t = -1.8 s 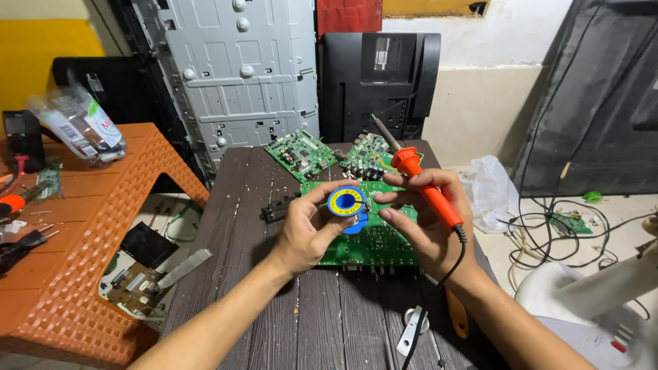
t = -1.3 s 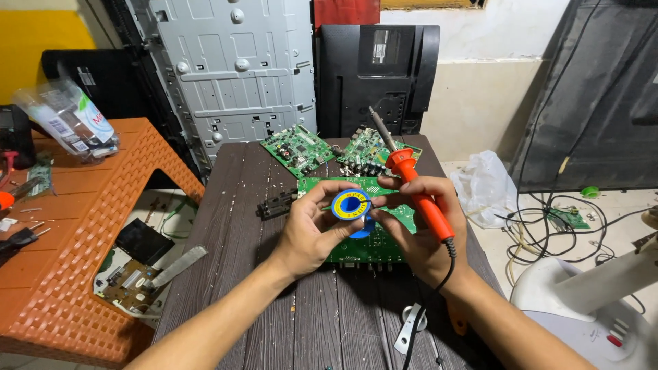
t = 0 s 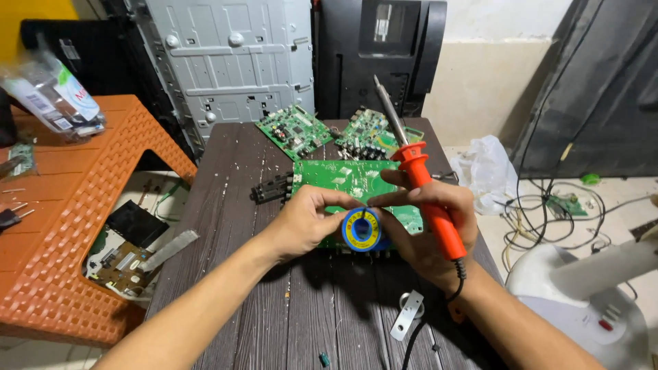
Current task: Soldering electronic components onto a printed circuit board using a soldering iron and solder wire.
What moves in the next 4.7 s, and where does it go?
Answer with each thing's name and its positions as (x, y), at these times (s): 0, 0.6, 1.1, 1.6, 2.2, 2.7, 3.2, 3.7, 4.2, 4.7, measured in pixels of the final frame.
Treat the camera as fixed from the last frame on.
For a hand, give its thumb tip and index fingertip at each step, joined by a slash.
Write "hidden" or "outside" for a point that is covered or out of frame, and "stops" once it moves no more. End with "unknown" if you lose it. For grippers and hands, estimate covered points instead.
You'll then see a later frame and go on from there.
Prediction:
red-handled soldering iron: (417, 172) (405, 172) (435, 163) (428, 155) (410, 167) (448, 155) (472, 147) (568, 219) (551, 239) (530, 213)
blue solder wire spool: (363, 230) (357, 199) (329, 273) (328, 278) (328, 278) (326, 256) (320, 227) (327, 234) (351, 192) (356, 195)
left hand: (357, 216)/(366, 206) (304, 164)/(312, 164) (354, 193)/(357, 187) (371, 212)/(356, 206) (367, 209)/(350, 206) (368, 221)/(364, 238) (354, 207)/(349, 218) (358, 224)/(352, 228) (377, 199)/(372, 202) (383, 197)/(374, 200)
right hand: (372, 209)/(412, 192) (363, 218)/(403, 192) (373, 213)/(426, 188) (388, 211)/(432, 185) (381, 220)/(412, 185) (406, 196)/(452, 174) (422, 186)/(476, 168) (609, 230)/(573, 205) (595, 245)/(553, 238) (565, 215)/(535, 213)

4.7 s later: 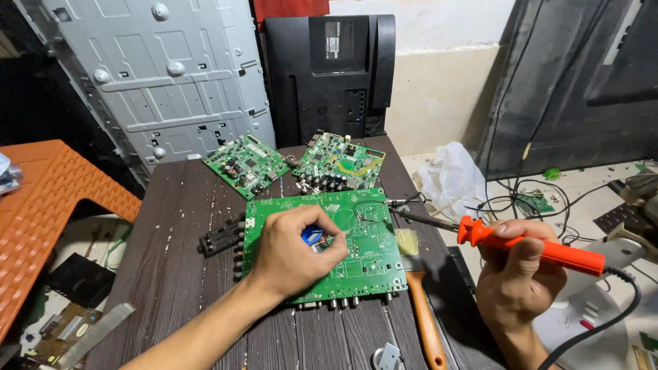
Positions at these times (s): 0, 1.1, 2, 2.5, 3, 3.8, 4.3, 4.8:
red-handled soldering iron: (498, 238) (491, 249) (486, 248) (487, 248) (484, 240) (482, 244) stops
blue solder wire spool: (313, 238) (314, 234) (319, 237) (323, 239) (322, 234) (325, 235) (327, 236) (329, 239)
left hand: (343, 236)/(333, 241) (346, 232)/(340, 236) (347, 232)/(343, 236) (349, 234)/(346, 238) (350, 226)/(347, 232) (352, 227)/(348, 234) (354, 228)/(350, 235) (357, 230)/(353, 235)
right hand: (533, 242)/(503, 237) (520, 258)/(498, 250) (514, 256)/(497, 253) (519, 259)/(502, 252) (509, 253)/(495, 242) (508, 253)/(490, 245) stops

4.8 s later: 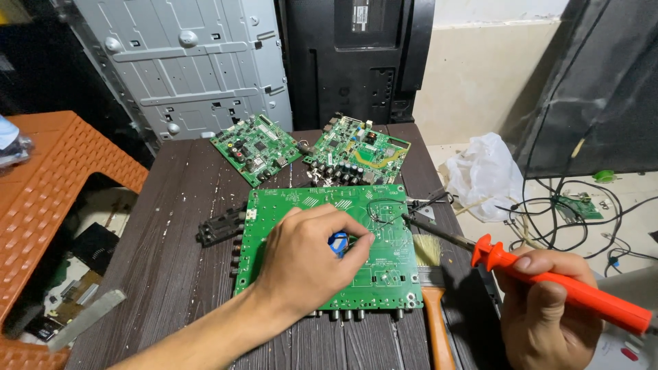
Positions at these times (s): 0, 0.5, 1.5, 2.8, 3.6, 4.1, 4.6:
red-handled soldering iron: (520, 268) (524, 269) (545, 293) (538, 291) stops
blue solder wire spool: (336, 244) (336, 244) (335, 263) (342, 265) (352, 269) (352, 268) (348, 266)
left hand: (368, 237)/(364, 242) (368, 237)/(363, 240) (366, 258)/(357, 264) (372, 259)/(365, 263) (382, 262)/(374, 266) (381, 261)/(374, 263) (370, 262)/(365, 261)
right hand: (555, 288)/(528, 269) (558, 288)/(532, 268) (597, 317)/(557, 297) (594, 319)/(554, 299) (596, 316)/(553, 299) (603, 325)/(557, 298) (603, 325)/(559, 301)

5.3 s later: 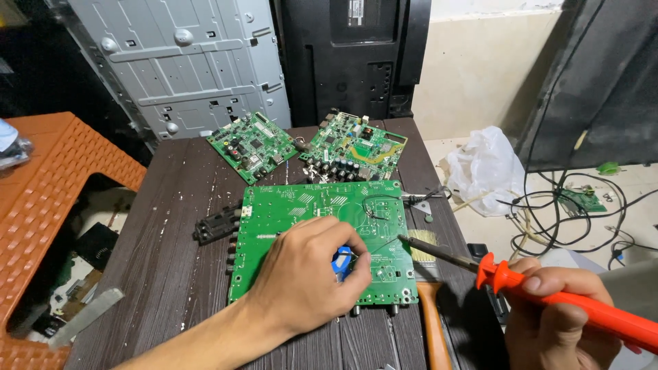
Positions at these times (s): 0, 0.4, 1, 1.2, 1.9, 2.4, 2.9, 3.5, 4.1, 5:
red-handled soldering iron: (526, 285) (524, 284) (529, 288) (534, 288) (569, 310) (554, 294) (506, 258) (513, 267) (492, 268) (492, 268)
blue solder wire spool: (341, 262) (344, 262) (360, 260) (361, 255) (327, 271) (309, 258) (318, 251) (297, 225) (309, 226) (320, 226)
left hand: (363, 256)/(357, 257) (366, 256)/(361, 257) (377, 254)/(371, 256) (375, 250)/(370, 254) (347, 263)/(341, 266) (332, 256)/(324, 250) (335, 265)/(334, 241) (327, 241)/(312, 194) (334, 241)/(310, 176) (341, 238)/(320, 176)
right hand: (574, 310)/(542, 294) (570, 294)/(536, 294) (571, 310)/(537, 290) (580, 316)/(543, 290) (630, 352)/(586, 311) (623, 301)/(556, 277) (549, 251)/(509, 245) (575, 275)/(514, 251) (540, 258)/(492, 253) (540, 255)/(493, 252)

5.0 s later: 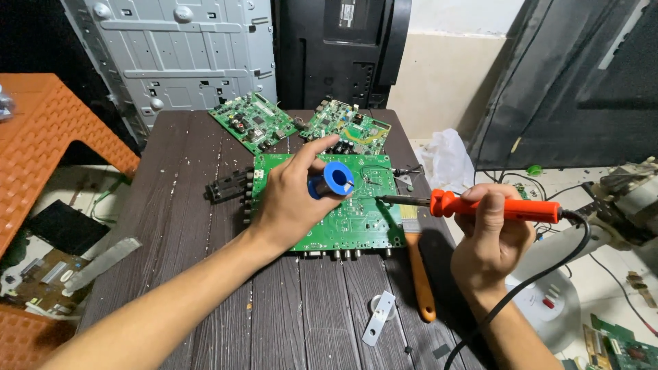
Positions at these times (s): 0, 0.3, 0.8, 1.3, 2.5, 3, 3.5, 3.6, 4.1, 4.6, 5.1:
left hand: (347, 194)/(336, 138) (349, 195)/(340, 139) (351, 193)/(343, 152) (343, 189)/(335, 141) (356, 196)/(348, 151) (356, 196)/(350, 152) (355, 194)/(354, 149) (354, 194)/(352, 148) (347, 190)/(343, 148) (349, 191)/(348, 152) (353, 195)/(352, 153)

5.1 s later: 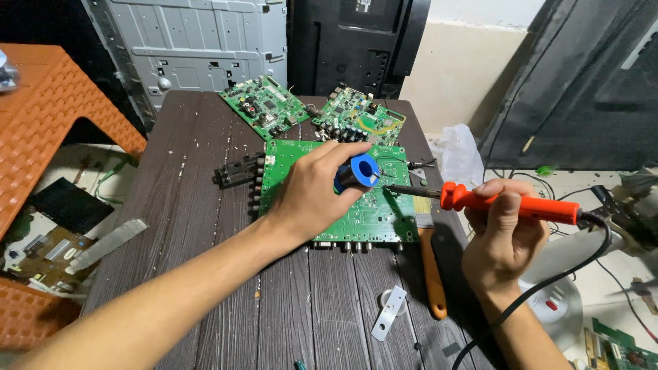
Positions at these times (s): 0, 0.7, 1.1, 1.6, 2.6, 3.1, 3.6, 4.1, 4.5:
blue solder wire spool: (357, 174) (364, 176) (350, 162) (340, 156) (361, 168) (362, 168) (363, 169) stops
left hand: (367, 186)/(369, 143) (364, 185)/(377, 142) (356, 173)/(362, 129) (350, 171)/(348, 133) (362, 176)/(373, 152) (359, 177)/(371, 152) (360, 178)/(372, 150) (363, 178)/(375, 145) (364, 179)/(376, 142)
right hand: (515, 195)/(484, 194) (513, 196)/(482, 196) (518, 196)/(488, 195) (519, 203)/(490, 198) (499, 200)/(471, 193) stops

